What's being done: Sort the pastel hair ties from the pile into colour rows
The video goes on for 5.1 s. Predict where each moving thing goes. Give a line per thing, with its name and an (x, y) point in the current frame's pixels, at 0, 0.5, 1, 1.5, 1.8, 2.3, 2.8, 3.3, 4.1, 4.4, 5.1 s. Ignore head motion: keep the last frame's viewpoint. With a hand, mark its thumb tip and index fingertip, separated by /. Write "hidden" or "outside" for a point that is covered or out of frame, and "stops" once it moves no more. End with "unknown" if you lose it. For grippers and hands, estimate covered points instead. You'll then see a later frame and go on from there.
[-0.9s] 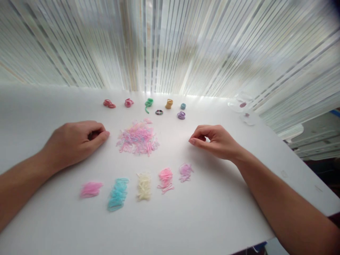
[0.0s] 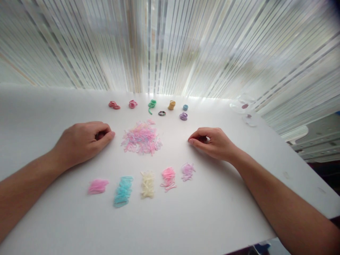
right hand: (190, 141)/(190, 144) (190, 141)/(190, 144) (190, 142)/(190, 144) (189, 142)/(190, 145) (190, 142)/(190, 145) (190, 142)/(190, 145) (190, 143)/(189, 145) (190, 143)/(190, 145) (172, 149)/(172, 147) (163, 147)/(165, 146) (164, 143)/(165, 147)

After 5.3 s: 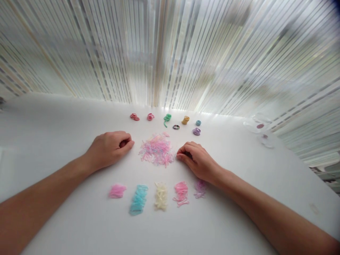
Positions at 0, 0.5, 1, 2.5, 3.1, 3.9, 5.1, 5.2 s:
pink hair tie: hidden hidden (176, 156) (177, 173) (152, 182) (122, 193) hidden hidden
left hand: (132, 142)/(125, 148) (132, 142)/(124, 148) (132, 142)/(125, 148) (132, 143)/(128, 149) (133, 143)/(128, 149) (134, 144)/(133, 149) (132, 142)/(125, 147) (132, 142)/(125, 147)
right hand: (177, 154)/(178, 158) (179, 154)/(179, 158) (181, 152)/(180, 156) (181, 173)/(184, 177) (155, 181)/(158, 188) (128, 189)/(126, 194) (179, 159)/(176, 161) (179, 159)/(177, 162)

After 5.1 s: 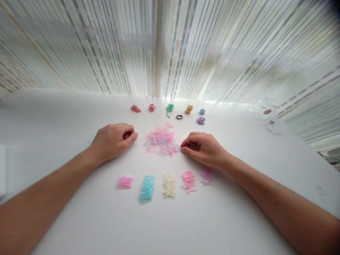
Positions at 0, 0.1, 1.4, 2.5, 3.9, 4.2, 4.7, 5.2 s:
pale yellow hair tie: hidden (178, 148) (184, 146) (171, 183) hidden hidden hidden hidden
right hand: (183, 148)/(181, 150) (183, 148)/(182, 151) (191, 146)/(189, 149) (177, 182)/(177, 188) (185, 155)/(182, 155) (184, 155)/(184, 157) (184, 156)/(186, 159) (183, 159)/(186, 164)

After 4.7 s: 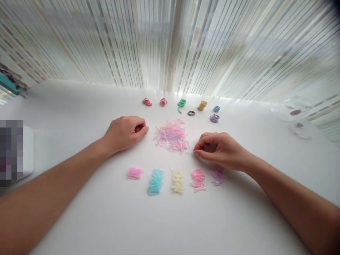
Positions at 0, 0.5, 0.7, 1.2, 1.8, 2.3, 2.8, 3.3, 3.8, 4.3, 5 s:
light blue hair tie: (191, 152) (191, 156) (184, 165) (161, 163) (159, 173) (159, 174) hidden hidden hidden hidden hidden
right hand: (195, 153)/(196, 156) (194, 156)/(197, 161) (189, 164)/(192, 171) (169, 164)/(168, 170) (167, 173)/(167, 179) (166, 174)/(166, 179) (190, 141)/(192, 146) (198, 138)/(196, 140) (191, 143)/(187, 143) (189, 144)/(190, 147) (196, 144)/(199, 147)

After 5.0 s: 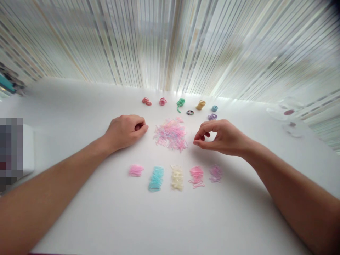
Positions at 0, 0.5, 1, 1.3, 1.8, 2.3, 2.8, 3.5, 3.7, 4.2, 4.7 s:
lilac hair tie: (191, 143) (192, 146) (197, 149) (197, 149) (198, 150) (216, 165) (216, 167) hidden hidden hidden hidden
pinkish purple hair tie: hidden hidden hidden hidden hidden hidden hidden hidden hidden (186, 144) (193, 141)
right hand: (196, 143)/(198, 145) (196, 145)/(200, 148) (202, 148)/(204, 150) (204, 151)/(202, 149) (205, 150)/(205, 151) (223, 162)/(223, 163) (222, 165)/(222, 166) (203, 142)/(202, 144) (193, 146)/(192, 145) (191, 145)/(190, 147) (200, 143)/(199, 142)

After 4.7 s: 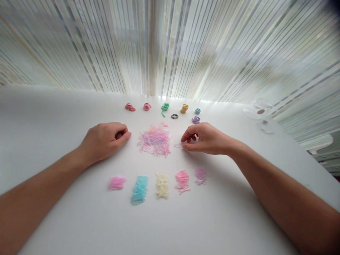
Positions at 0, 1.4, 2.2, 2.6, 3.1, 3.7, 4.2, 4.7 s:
pinkish purple hair tie: (178, 145) (204, 138) (202, 173) (201, 177) (203, 175) hidden hidden hidden
right hand: (185, 146)/(184, 146) (204, 143)/(209, 144) (210, 174)/(209, 177) (210, 178)/(208, 182) (212, 176)/(211, 179) (205, 140)/(207, 144) (203, 141)/(205, 144) (205, 140)/(204, 143)

